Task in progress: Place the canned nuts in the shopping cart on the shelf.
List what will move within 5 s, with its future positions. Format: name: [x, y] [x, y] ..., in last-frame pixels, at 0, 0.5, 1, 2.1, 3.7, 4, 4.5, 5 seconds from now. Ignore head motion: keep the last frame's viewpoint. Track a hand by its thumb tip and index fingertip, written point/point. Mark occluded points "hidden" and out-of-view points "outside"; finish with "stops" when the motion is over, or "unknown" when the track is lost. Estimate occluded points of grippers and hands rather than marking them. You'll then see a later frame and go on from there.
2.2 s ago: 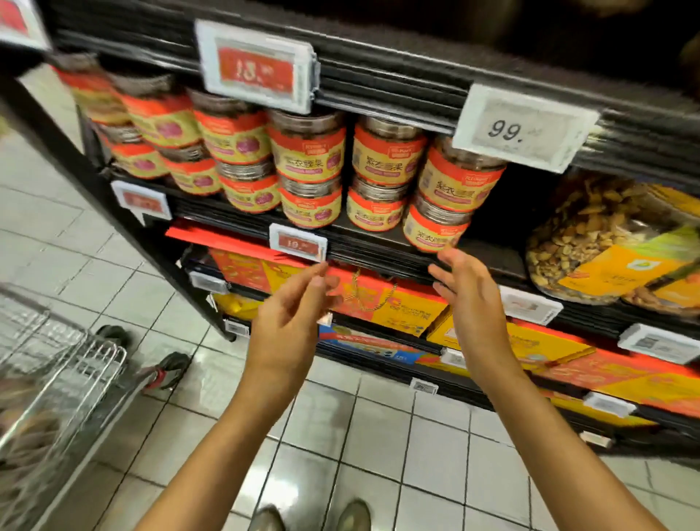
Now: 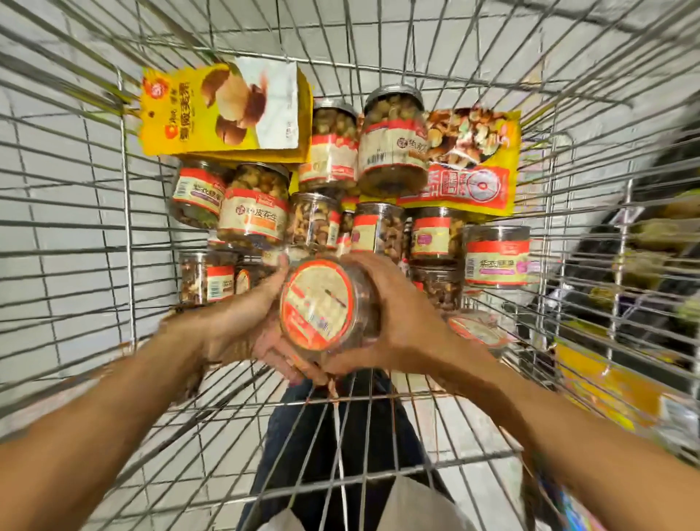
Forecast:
red-labelled cashew jar: [328, 304] [443, 234] [663, 278] outside outside outside outside outside
red-labelled cashew jar: hidden [373, 286] [378, 276] hidden outside stops
right hand: [319, 356]/[325, 261] [452, 211]/[437, 213] unknown

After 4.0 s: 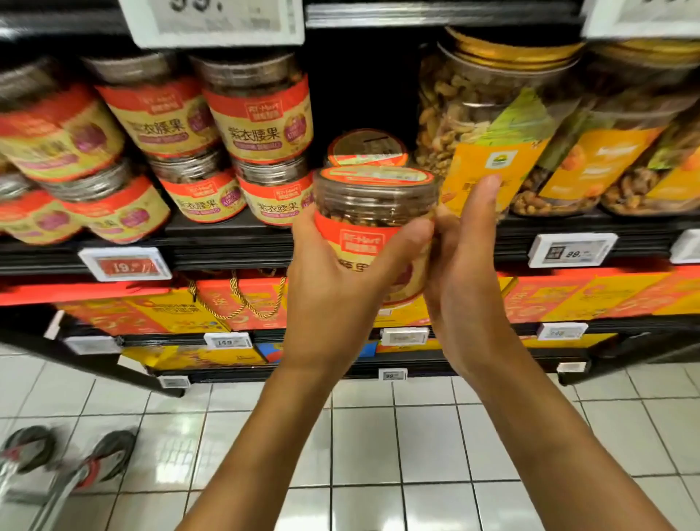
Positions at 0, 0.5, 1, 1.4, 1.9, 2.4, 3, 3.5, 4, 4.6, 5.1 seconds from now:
red-labelled cashew jar: [375, 230] [375, 129] [369, 122] [371, 113] [358, 126] stops
red-labelled cashew jar: [366, 149] [366, 149] [366, 149] [361, 204] [363, 192] stops
left hand: [419, 235]/[365, 191] [307, 112]/[317, 95] [303, 173]/[322, 139] [309, 199]/[314, 164] [298, 207]/[317, 193] outside unknown
right hand: [479, 178]/[373, 178] [451, 156]/[415, 128] [432, 166]/[395, 149] [418, 193]/[372, 194] [412, 193]/[378, 198] outside unknown

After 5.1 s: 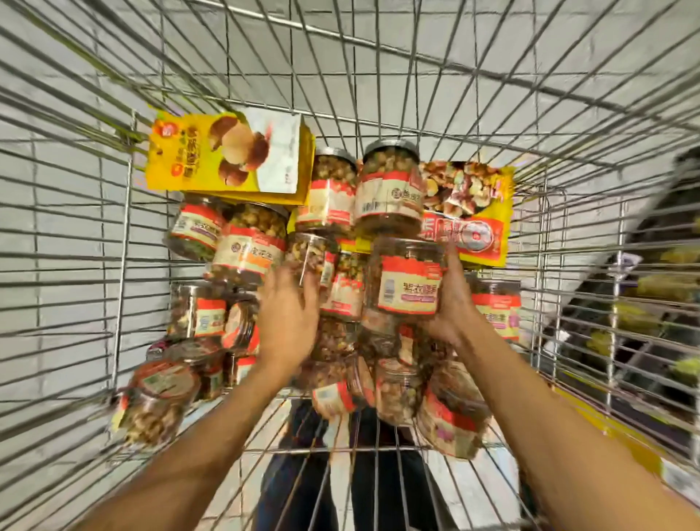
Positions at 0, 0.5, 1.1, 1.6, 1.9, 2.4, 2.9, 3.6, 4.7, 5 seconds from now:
red-labelled cashew jar: [406, 277] [403, 278] hidden hidden hidden outside outside outside hidden hidden
red-labelled cashew jar: [311, 258] [320, 255] hidden hidden hidden outside outside outside stops
left hand: [315, 271]/[297, 259] [336, 278]/[292, 250] unknown

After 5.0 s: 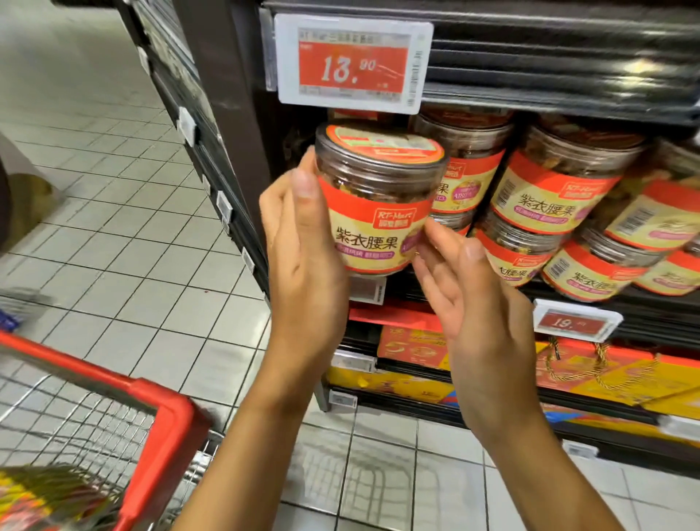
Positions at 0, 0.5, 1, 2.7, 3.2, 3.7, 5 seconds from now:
red-labelled cashew jar: [375, 197] [354, 165] [359, 159] stops
left hand: [294, 177]/[332, 150] [299, 194]/[312, 161] [306, 197]/[333, 166] unknown
right hand: [466, 246]/[419, 220] [426, 189]/[386, 187] [417, 196]/[375, 195] unknown

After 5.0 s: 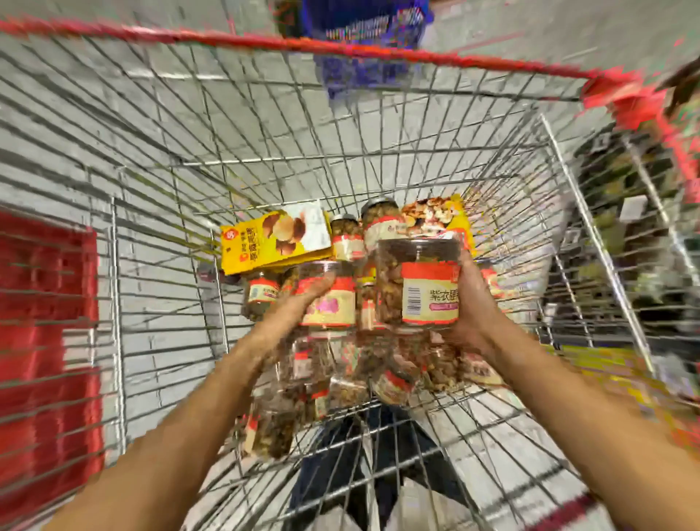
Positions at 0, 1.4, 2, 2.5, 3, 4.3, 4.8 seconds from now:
red-labelled cashew jar: [419, 282] outside outside outside outside outside outside
red-labelled cashew jar: [325, 298] outside outside outside outside stops
left hand: [344, 278]/[344, 279] outside outside outside outside outside outside
right hand: [463, 242]/[413, 258] outside outside outside outside outside outside

